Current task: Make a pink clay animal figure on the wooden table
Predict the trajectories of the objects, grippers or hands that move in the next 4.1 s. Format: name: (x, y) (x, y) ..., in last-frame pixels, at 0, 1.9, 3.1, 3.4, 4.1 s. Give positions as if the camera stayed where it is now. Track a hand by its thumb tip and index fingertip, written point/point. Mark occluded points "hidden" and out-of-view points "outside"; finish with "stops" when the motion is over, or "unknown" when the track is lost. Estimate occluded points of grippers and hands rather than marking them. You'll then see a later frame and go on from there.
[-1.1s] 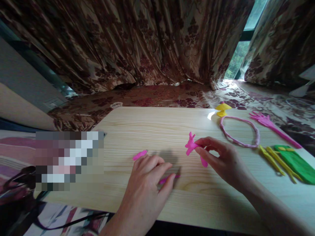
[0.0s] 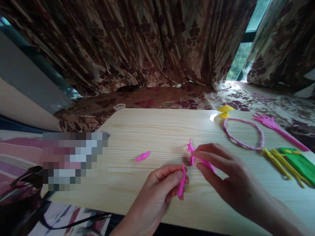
thin pink clay strip: (182, 182) (190, 194) (192, 186) (195, 187) (194, 184)
left hand: (184, 172)/(189, 172) (190, 206)/(194, 199) (194, 189)/(197, 181) (195, 190)/(196, 184) (191, 190)/(196, 182)

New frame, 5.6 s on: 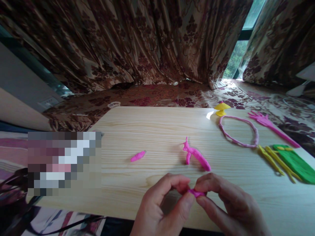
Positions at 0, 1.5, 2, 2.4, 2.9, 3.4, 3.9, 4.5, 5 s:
pink clay animal figure: (195, 154) (195, 154) (195, 154) (195, 154) (190, 149) (185, 156) (184, 157) (182, 160) (182, 160)
thin pink clay strip: (196, 193) (191, 192) (187, 191) (185, 189) (176, 173) (177, 168) (177, 164) (172, 163) (174, 168)
left hand: (192, 194)/(194, 188) (190, 191)/(198, 190) (165, 176)/(196, 180) (186, 188)/(190, 184) (180, 176)/(177, 171) (179, 167)/(181, 170) (177, 166)/(180, 169) (173, 165)/(178, 164) (173, 173)/(174, 171)
right hand: (199, 198)/(196, 198) (199, 199)/(185, 175) (185, 217)/(174, 187) (201, 179)/(191, 155) (196, 154)/(193, 154) (187, 167)/(181, 156) (187, 171)/(181, 160) (186, 170)/(177, 161) (186, 170)/(179, 164)

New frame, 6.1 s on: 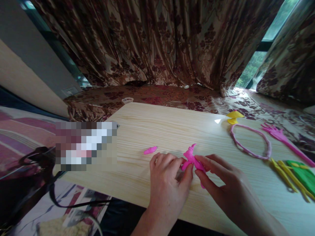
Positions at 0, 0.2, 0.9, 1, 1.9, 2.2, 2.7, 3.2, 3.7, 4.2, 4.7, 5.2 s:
pink clay lump: (151, 150) (151, 150) (151, 150) (151, 150) (151, 150) (151, 150) (150, 153) (172, 201) outside outside outside outside
left hand: (191, 164)/(189, 166) (190, 163)/(190, 167) (184, 171)/(184, 164) (183, 172)/(184, 165) (152, 154)/(151, 146) (155, 155)/(155, 147) (146, 156)/(148, 149) (168, 234)/(178, 211) outside outside outside outside
right hand: (200, 172)/(192, 159) (201, 172)/(191, 160) (201, 166)/(195, 159) (201, 166)/(195, 159) (220, 178)/(215, 165) (210, 174)/(208, 158) (229, 202)/(232, 185) outside unknown

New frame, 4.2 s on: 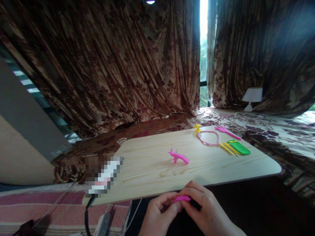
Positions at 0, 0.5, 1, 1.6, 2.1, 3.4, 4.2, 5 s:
pink clay lump: (182, 199) (186, 199) (187, 197) (197, 177) (183, 191) (190, 197) hidden hidden
left hand: (182, 201)/(184, 201) (180, 198)/(183, 214) (181, 199)/(183, 212) (156, 164)/(157, 164) (182, 191)/(186, 187) (179, 189)/(194, 183) (168, 184)/(188, 179) (162, 183)/(184, 174)
right hand: (184, 203)/(179, 203) (183, 203)/(182, 211) (185, 197)/(183, 204) (197, 179)/(193, 180) (186, 194)/(179, 188) (188, 182)/(184, 162) (177, 192)/(172, 168) (175, 193)/(171, 168)

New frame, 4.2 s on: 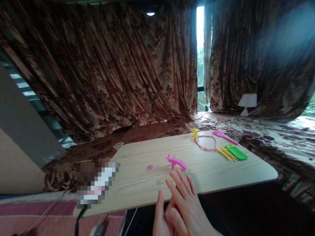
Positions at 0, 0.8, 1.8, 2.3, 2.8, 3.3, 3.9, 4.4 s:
pink clay lump: hidden hidden (183, 198) (185, 198) (184, 199) (182, 199) (180, 192) (182, 184)
left hand: (167, 192)/(187, 186) (161, 191)/(183, 181) (189, 202)/(188, 195) (182, 200)/(181, 197) (182, 201)/(182, 198) (178, 195)/(176, 194) (178, 191)/(182, 201) (167, 184)/(170, 183)
right hand: (175, 200)/(171, 175) (174, 202)/(169, 175) (184, 171)/(179, 159) (186, 200)/(183, 204) (185, 202)/(183, 209) (183, 204)/(176, 201) (182, 194)/(179, 200) (183, 185)/(178, 185)

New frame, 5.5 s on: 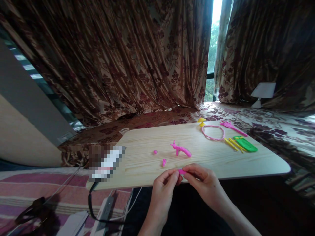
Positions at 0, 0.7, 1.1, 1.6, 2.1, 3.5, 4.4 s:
pink clay lump: (181, 172) (183, 174) (183, 177) (186, 177) (186, 178) (185, 178) (182, 181)
left hand: (179, 172)/(183, 171) (182, 175)/(187, 171) (181, 175)/(183, 169) (184, 176)/(189, 185) (185, 180)/(190, 184) (183, 178)/(188, 187) (180, 179)/(185, 183)
right hand: (185, 174)/(181, 173) (186, 176)/(181, 177) (186, 179)/(180, 175) (188, 180)/(183, 179) (188, 180)/(184, 178) (188, 181)/(180, 176) (184, 184)/(178, 183)

